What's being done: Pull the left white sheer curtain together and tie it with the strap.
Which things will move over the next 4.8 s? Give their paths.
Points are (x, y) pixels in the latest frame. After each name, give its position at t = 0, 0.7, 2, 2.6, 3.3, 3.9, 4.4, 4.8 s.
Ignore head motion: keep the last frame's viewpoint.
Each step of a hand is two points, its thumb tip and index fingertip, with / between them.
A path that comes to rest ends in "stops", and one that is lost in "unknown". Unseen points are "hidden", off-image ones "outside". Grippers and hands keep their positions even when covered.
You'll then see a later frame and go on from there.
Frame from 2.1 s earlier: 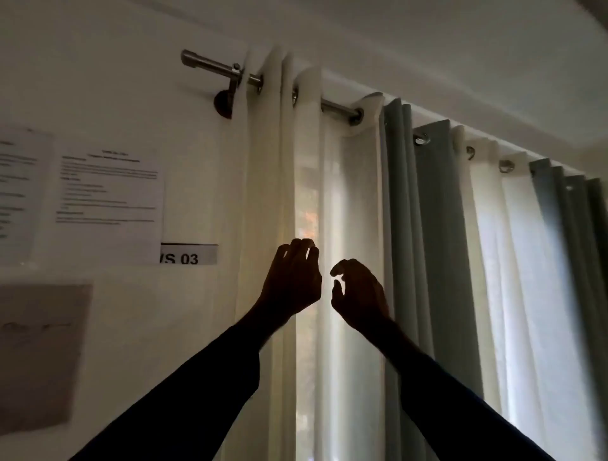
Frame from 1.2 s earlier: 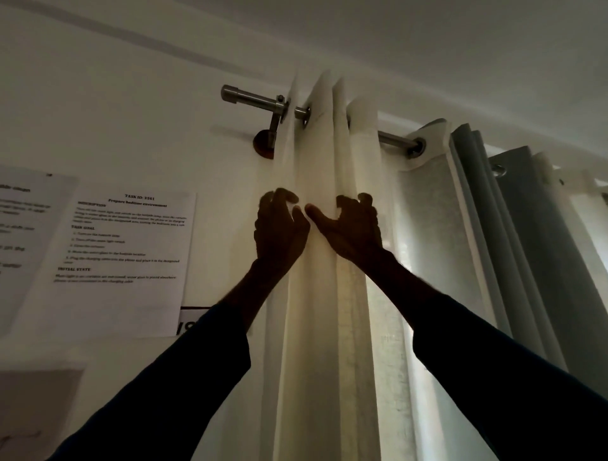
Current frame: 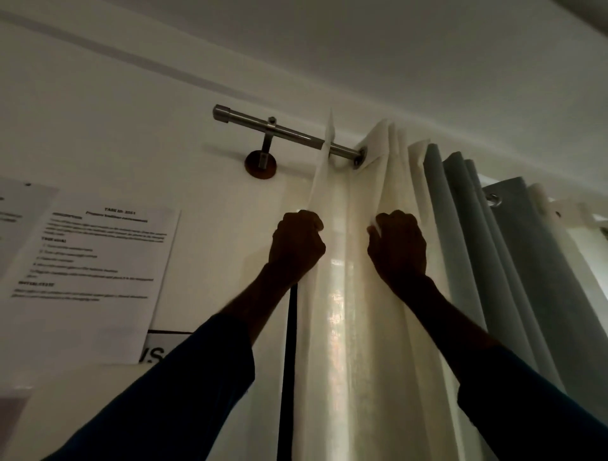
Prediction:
white sheer curtain: (366, 314) (316, 323) (346, 342) (341, 343) (342, 366) (343, 381) (344, 359) (349, 361)
left hand: (309, 230)/(319, 227) (280, 239)/(284, 236) (303, 260)/(298, 221) (307, 266)/(311, 253) (307, 269)/(309, 255) (311, 275)/(300, 271) (307, 266)/(298, 252) (306, 268)/(299, 252)
right hand: (374, 228)/(379, 231) (301, 231)/(302, 227) (371, 263)/(386, 243) (349, 250)/(351, 269) (320, 277)/(320, 273) (304, 299)/(315, 309) (393, 281)/(420, 259) (376, 274)/(384, 291)

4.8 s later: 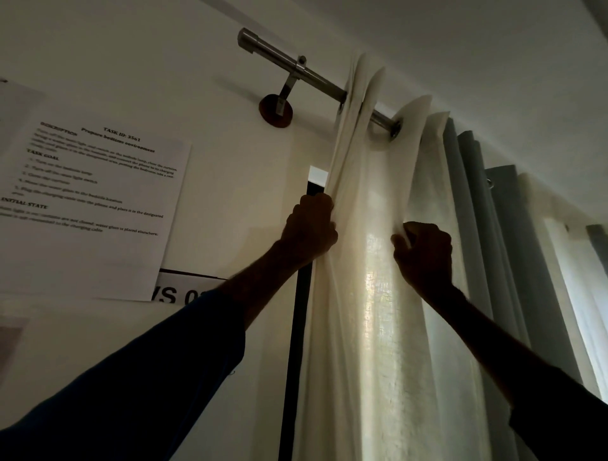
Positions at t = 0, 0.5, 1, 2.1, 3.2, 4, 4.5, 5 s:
white sheer curtain: (375, 309) (354, 312) (362, 314) (383, 316) (346, 317) (366, 330) (361, 330) (356, 337)
left hand: (333, 221)/(325, 204) (319, 233)/(312, 223) (338, 225)/(335, 193) (355, 237)/(343, 230) (338, 240)/(329, 231) (354, 225)/(342, 222) (372, 237)/(363, 228) (371, 247)/(352, 230)
right hand: (398, 234)/(405, 250) (338, 220)/(335, 214) (353, 237)/(355, 233) (411, 251)/(415, 246) (348, 220)/(352, 229) (411, 281)/(407, 271) (368, 264)/(369, 264) (360, 278)/(356, 276)

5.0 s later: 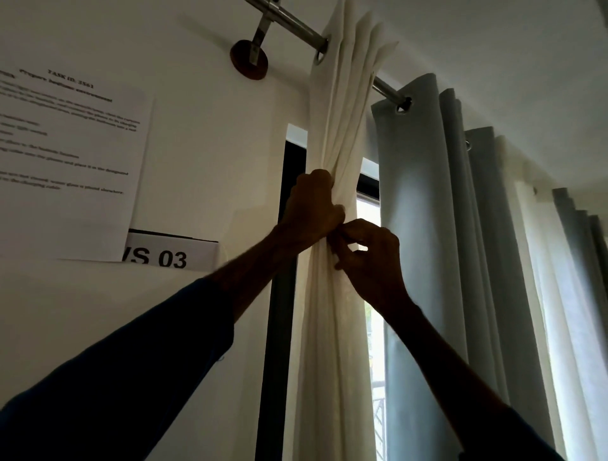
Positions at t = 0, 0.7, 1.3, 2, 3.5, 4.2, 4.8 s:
white sheer curtain: (331, 290) (337, 285) (325, 290) (327, 284) (340, 356) outside outside
left hand: (347, 204)/(328, 187) (327, 212)/(314, 163) (336, 200)/(326, 225) (324, 214)/(310, 200) (338, 407)/(331, 401) outside outside
right hand: (335, 233)/(332, 232) (359, 239)/(366, 238) (334, 243)/(337, 227) (333, 232)/(316, 238) (331, 437)/(344, 437) outside outside

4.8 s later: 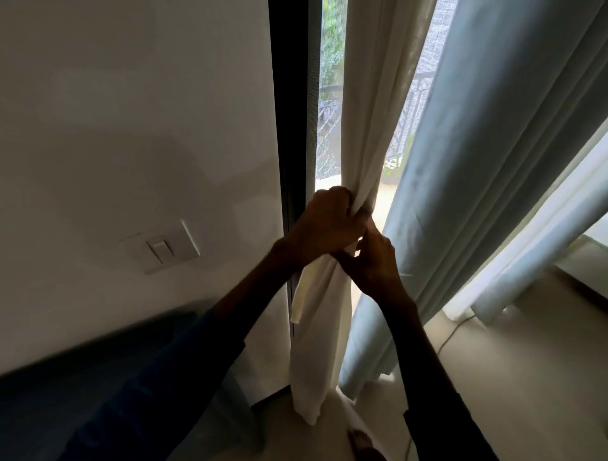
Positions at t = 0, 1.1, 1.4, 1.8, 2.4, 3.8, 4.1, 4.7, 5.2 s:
white sheer curtain: (366, 152) (361, 165) (363, 167) (359, 168) (364, 171) (365, 177) (364, 174) (361, 177) (349, 173)
white fabric tie strap: (302, 293) (322, 250) (324, 250) hidden hidden (295, 277) (303, 263) (320, 278) (345, 275)
left hand: (372, 205)/(354, 208) (341, 254)/(329, 239) (332, 251)/(329, 238) (328, 251)/(335, 243) (329, 265)/(341, 259) (312, 273)/(310, 277) (297, 254)/(300, 258) (327, 257)/(328, 263) (344, 265)/(334, 251)
right hand: (328, 245)/(348, 217) (332, 257)/(345, 250) (341, 258)/(355, 249) (333, 265)/(341, 270) (325, 274)/(340, 260) (335, 264)/(352, 260) (328, 271)/(339, 264) (324, 283)/(326, 270) (317, 284)/(325, 263)

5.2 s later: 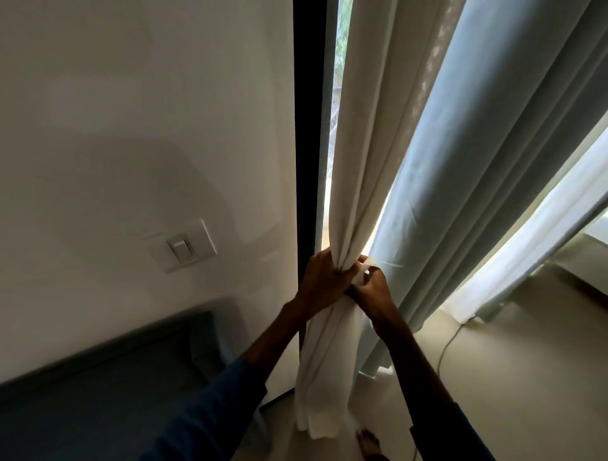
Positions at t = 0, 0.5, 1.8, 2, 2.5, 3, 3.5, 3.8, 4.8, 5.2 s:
white sheer curtain: (366, 171) (348, 173) (372, 178) (385, 184) (372, 182) (369, 182) (348, 176) (361, 173) (373, 167) (373, 171)
white fabric tie strap: (362, 272) (391, 266) (341, 293) (346, 302) (353, 319) (390, 289) (370, 292) (351, 287) stops
left hand: (361, 262)/(350, 249) (347, 248)/(348, 253) (345, 288)/(345, 274) (349, 301)/(353, 288) (368, 294)/(364, 262) (367, 283)/(369, 265) (347, 258)/(337, 258) (355, 272)/(349, 268) (353, 277)/(352, 273) (348, 275)/(355, 277)
right hand: (335, 282)/(342, 261) (375, 279)/(375, 264) (355, 306)/(370, 276) (356, 306)/(354, 294) (349, 330)/(345, 310) (363, 309)/(361, 285) (383, 312)/(384, 305) (341, 306)/(344, 298) (360, 282)/(352, 275) (356, 280)/(349, 274)

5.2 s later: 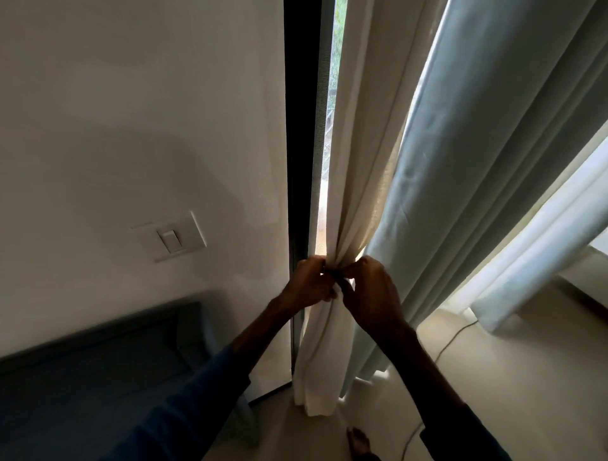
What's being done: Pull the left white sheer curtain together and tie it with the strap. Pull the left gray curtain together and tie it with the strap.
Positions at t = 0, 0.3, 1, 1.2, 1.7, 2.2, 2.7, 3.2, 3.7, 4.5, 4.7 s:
gray eyelet curtain: (480, 162) (480, 162) (480, 162) (480, 162) (480, 162) (480, 162) outside outside outside outside outside
left hand: (334, 274)/(340, 277) (336, 275)/(337, 275) (347, 252)/(345, 258) (377, 242)/(380, 244) (531, 74)/(503, 52) outside unknown
right hand: (340, 279)/(334, 272) (329, 290)/(336, 278) (361, 278)/(358, 255) (390, 257)/(391, 237) (565, 76)/(562, 59) outside unknown

